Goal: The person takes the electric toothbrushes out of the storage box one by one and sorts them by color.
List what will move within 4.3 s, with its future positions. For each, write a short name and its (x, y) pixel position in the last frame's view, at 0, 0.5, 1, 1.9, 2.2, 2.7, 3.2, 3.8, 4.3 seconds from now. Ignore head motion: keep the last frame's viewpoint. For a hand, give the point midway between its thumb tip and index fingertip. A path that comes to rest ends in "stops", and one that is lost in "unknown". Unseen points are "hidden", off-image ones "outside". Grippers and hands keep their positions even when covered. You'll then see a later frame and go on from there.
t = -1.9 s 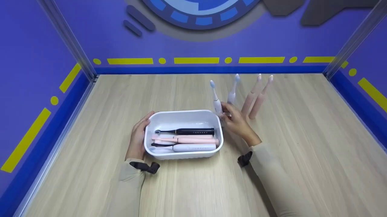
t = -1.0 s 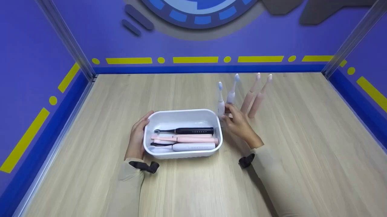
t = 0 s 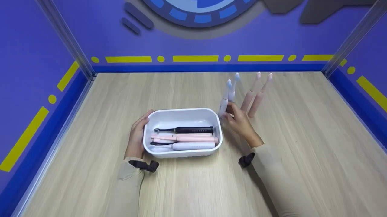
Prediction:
right hand: (226, 112) (226, 110) (226, 111) (228, 112) (230, 113) (228, 114) (225, 116) (214, 120) (205, 120)

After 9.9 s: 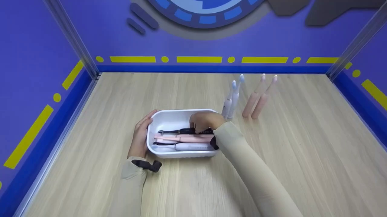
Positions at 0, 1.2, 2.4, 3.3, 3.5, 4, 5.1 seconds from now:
black electric toothbrush: (187, 131) (187, 132) (183, 125) (189, 117) (193, 116) (208, 113) (240, 104)
right hand: (199, 133) (198, 134) (194, 128) (200, 122) (203, 121) (216, 120) (244, 114)

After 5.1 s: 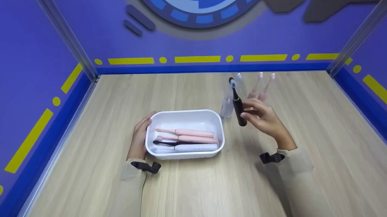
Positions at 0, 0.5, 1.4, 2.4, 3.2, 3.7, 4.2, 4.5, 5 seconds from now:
black electric toothbrush: (238, 104) (254, 99) (271, 98) (281, 99) (283, 102) stops
right hand: (243, 113) (257, 108) (271, 107) (280, 106) (282, 109) (281, 110) (283, 110) (284, 108) (296, 103)

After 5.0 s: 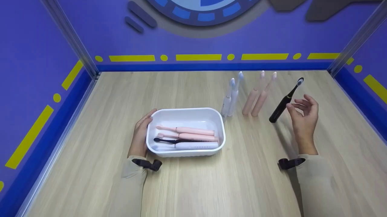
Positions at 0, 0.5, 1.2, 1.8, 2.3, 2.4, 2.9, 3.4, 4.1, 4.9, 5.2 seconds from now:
right hand: (297, 102) (294, 101) (254, 106) (228, 109) (212, 113) (209, 114) (198, 118) (194, 126) (191, 128) (191, 133) (191, 133)

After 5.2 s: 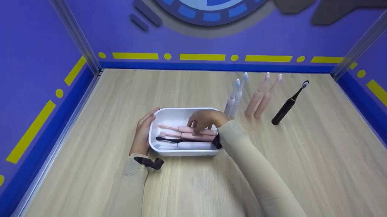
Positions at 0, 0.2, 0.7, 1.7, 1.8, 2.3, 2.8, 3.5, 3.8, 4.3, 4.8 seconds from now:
pink electric toothbrush: (188, 130) (188, 129) (189, 130) (190, 130) (190, 130) (191, 130) (192, 130) (193, 126) (194, 123) (194, 118) (196, 113)
right hand: (194, 133) (194, 133) (196, 134) (197, 133) (198, 133) (199, 134) (199, 134) (200, 130) (202, 129) (199, 124) (201, 120)

